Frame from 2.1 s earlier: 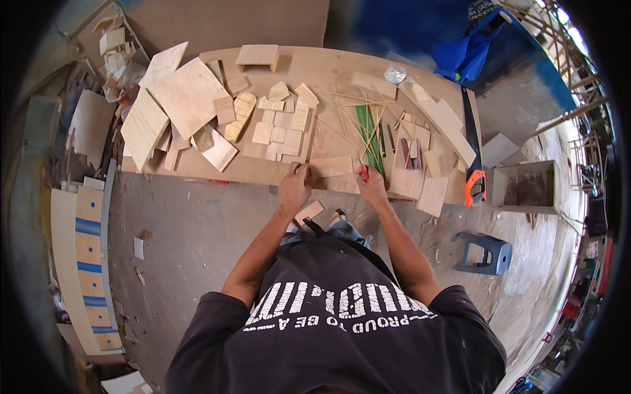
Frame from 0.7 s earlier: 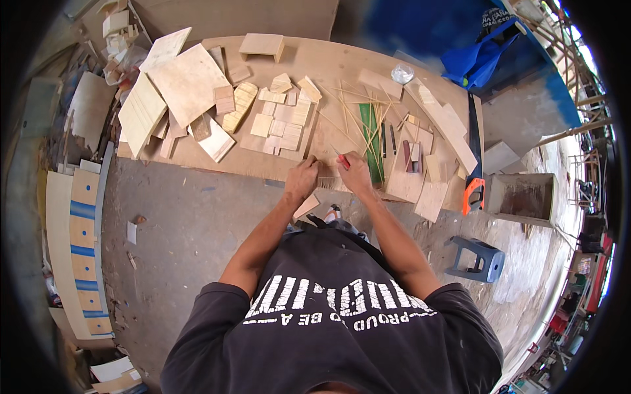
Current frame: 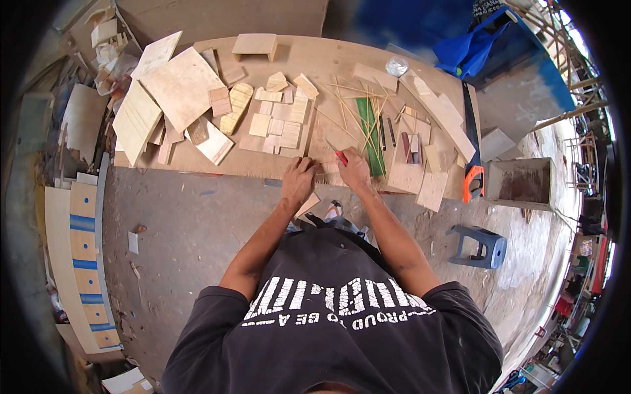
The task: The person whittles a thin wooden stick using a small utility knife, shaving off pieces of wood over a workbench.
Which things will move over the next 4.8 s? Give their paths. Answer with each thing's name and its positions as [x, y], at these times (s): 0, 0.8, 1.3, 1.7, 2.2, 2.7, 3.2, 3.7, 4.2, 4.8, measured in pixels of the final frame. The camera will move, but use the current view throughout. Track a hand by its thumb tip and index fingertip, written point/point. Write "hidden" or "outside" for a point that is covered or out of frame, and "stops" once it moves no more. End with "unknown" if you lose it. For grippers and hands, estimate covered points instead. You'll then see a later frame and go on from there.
red utility knife: [339, 155] [344, 160] [359, 158] [363, 161] [364, 164] [360, 164] [340, 161] [336, 160] [335, 158] [330, 158]
left hand: [313, 174]/[317, 166] [320, 150]/[323, 145] [318, 148]/[320, 148] [320, 147]/[322, 145] [323, 150]/[324, 149] [320, 155]/[319, 154] [315, 167]/[316, 162] [314, 167]/[317, 161] [315, 166]/[319, 161] [312, 172]/[313, 167]
right hand: [338, 159]/[342, 156] [349, 163]/[349, 158] [360, 161]/[364, 160] [363, 163]/[366, 161] [363, 166]/[367, 164] [361, 167]/[364, 165] [347, 164]/[344, 160] [346, 163]/[341, 157] [341, 162]/[340, 155] [328, 161]/[330, 156]

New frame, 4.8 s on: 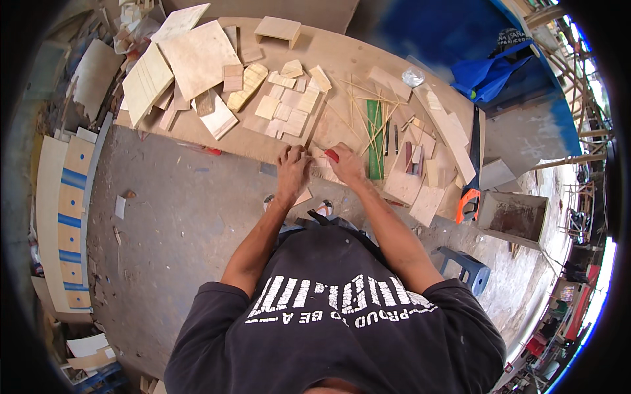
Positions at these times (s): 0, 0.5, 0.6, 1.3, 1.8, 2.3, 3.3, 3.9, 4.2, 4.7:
red utility knife: [330, 154] [325, 153] [324, 155] [324, 154] [324, 153] [321, 153] [319, 153] [328, 174] [324, 173] [322, 171]
small rectangular wooden block: [323, 169] [326, 170] [326, 170] [329, 170] [322, 166] hidden hidden [334, 157] stops
left hand: [309, 164]/[312, 159] [314, 163]/[316, 156] [314, 165]/[316, 158] [312, 171]/[318, 158] [303, 159]/[300, 155] [316, 156]/[313, 156] [313, 153]/[307, 155] [318, 154]/[311, 159] stops
right hand: [327, 156]/[330, 151] [326, 157]/[324, 152] [326, 157]/[323, 153] [325, 156]/[324, 154] [324, 155]/[324, 153] [323, 155]/[321, 153] [322, 155]/[321, 153] [327, 175]/[328, 179] [322, 175]/[322, 182] [318, 175]/[320, 181]

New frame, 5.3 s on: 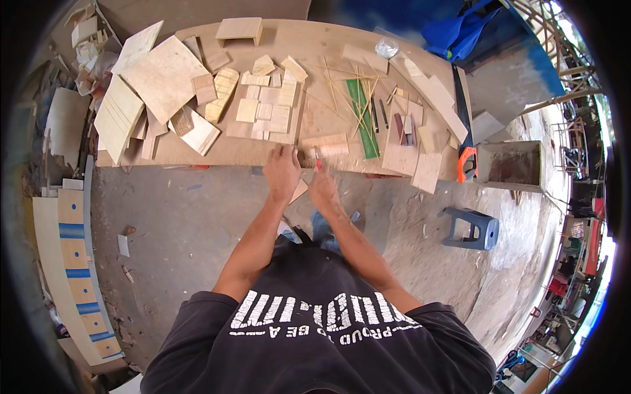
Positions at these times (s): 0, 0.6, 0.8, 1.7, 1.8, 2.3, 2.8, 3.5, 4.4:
red utility knife: [318, 164] [317, 164] [316, 162] [317, 165] [318, 165] [323, 164] [347, 159] [337, 162] [326, 140]
thin wooden stick: [327, 145] [328, 148] [329, 145] [330, 146] [329, 147] [332, 146] [322, 149] [320, 155] [314, 148]
left hand: [297, 153]/[294, 149] [307, 166]/[307, 152] [306, 166]/[307, 152] [306, 167]/[309, 153] [306, 168]/[308, 154] [309, 160]/[312, 151] [306, 150]/[308, 145] [302, 141]/[303, 137] [293, 155]/[288, 155]
right hand: [314, 170]/[320, 170] [314, 177]/[321, 173] [314, 175]/[321, 172] [316, 173]/[323, 173] [315, 174]/[323, 173] [319, 169]/[325, 170] [344, 164]/[347, 161] [344, 168]/[343, 161] [334, 144]/[334, 139]

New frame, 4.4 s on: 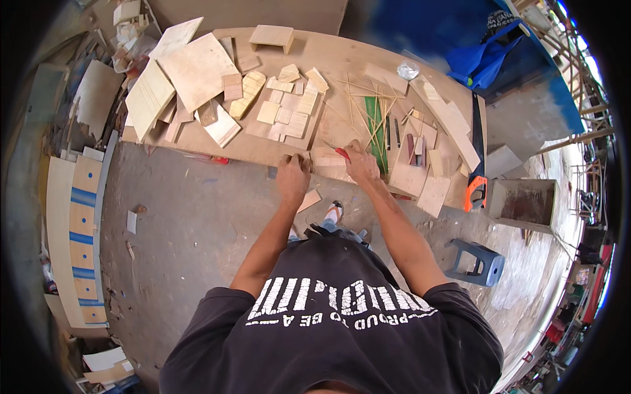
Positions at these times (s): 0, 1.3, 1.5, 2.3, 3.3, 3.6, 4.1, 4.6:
red utility knife: [340, 152] [330, 153] [328, 154] [323, 152] [324, 153] [326, 153] [330, 169] [328, 171]
thin wooden stick: [327, 158] hidden hidden hidden hidden hidden [341, 156] [341, 156]
left hand: [306, 161]/[302, 160] [321, 158]/[318, 157] [321, 158]/[318, 157] [321, 158]/[320, 157] [315, 154]/[308, 157] [318, 153]/[309, 157] stops
right hand: [347, 157]/[347, 151] [335, 157]/[330, 151] [329, 157]/[327, 151] [323, 153]/[324, 151] [323, 153]/[325, 150] [326, 154]/[326, 151] [330, 172]/[324, 187] [327, 173]/[324, 183]

